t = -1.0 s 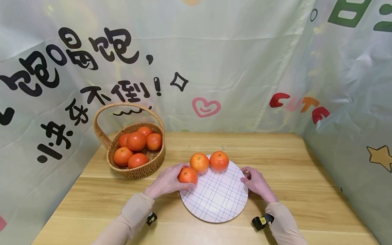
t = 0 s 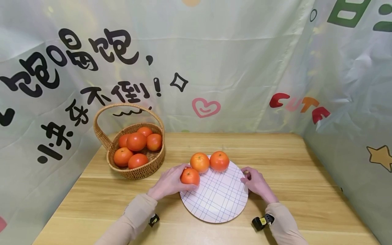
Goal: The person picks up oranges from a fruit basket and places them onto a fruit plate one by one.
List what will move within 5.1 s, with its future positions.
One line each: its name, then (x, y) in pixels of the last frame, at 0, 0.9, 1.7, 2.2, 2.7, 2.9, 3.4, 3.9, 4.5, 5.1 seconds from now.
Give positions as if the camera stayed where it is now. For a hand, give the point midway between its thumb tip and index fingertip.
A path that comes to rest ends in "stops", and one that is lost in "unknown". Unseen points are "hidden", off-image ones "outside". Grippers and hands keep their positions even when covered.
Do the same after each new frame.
left hand: (197, 178) (197, 179) (197, 176) (192, 171) (181, 158) (175, 153) (159, 142) (143, 139) (137, 138) (140, 138)

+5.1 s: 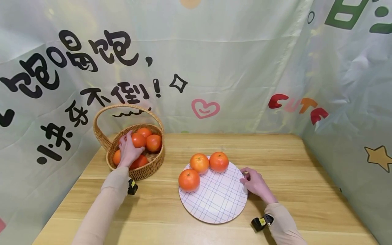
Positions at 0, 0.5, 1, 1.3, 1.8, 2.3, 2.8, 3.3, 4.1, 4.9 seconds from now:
round orange: (137, 142) (137, 141) (137, 142) (137, 142) (138, 144) (142, 144) (152, 145) (162, 148) (176, 154) (187, 159)
left hand: (139, 139) (140, 140) (141, 141) (140, 141) (140, 144) (145, 144) (157, 143) (168, 146) (183, 153) (193, 158)

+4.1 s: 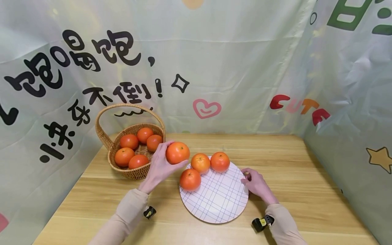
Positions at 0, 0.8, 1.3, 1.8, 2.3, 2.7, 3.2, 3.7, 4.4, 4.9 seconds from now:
round orange: (178, 154) (189, 158) (197, 163) (204, 167) (208, 171) (211, 175) (213, 179) stops
left hand: (184, 153) (195, 157) (203, 162) (211, 166) (215, 171) (218, 176) (219, 180) stops

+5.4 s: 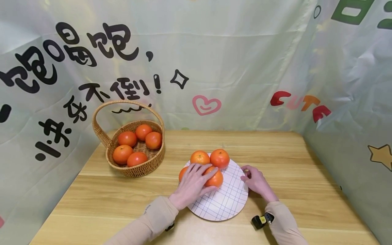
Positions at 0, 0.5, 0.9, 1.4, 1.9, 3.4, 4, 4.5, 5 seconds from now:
left hand: (221, 179) (221, 177) (221, 177) (221, 178) (220, 178) (172, 155) (149, 149) (144, 150) (144, 152)

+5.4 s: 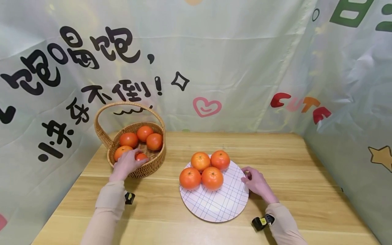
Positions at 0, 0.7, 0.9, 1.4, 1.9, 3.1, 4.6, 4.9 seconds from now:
round orange: (138, 161) (138, 159) (139, 158) (139, 154) (139, 153) (159, 154) (200, 158) (209, 162)
left hand: (148, 156) (145, 156) (144, 154) (142, 151) (142, 150) (163, 152) (207, 158) (216, 161)

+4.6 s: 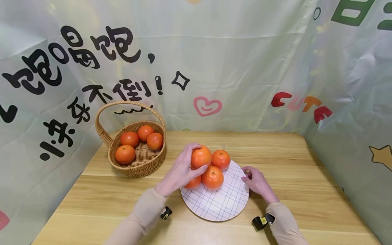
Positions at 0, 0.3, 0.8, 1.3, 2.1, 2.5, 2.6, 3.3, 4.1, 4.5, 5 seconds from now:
round orange: (200, 157) (209, 161) (219, 163) (228, 168) (235, 174) stops
left hand: (208, 158) (216, 161) (225, 163) (235, 167) (242, 173) (245, 179) (245, 179) (246, 180) (244, 178) stops

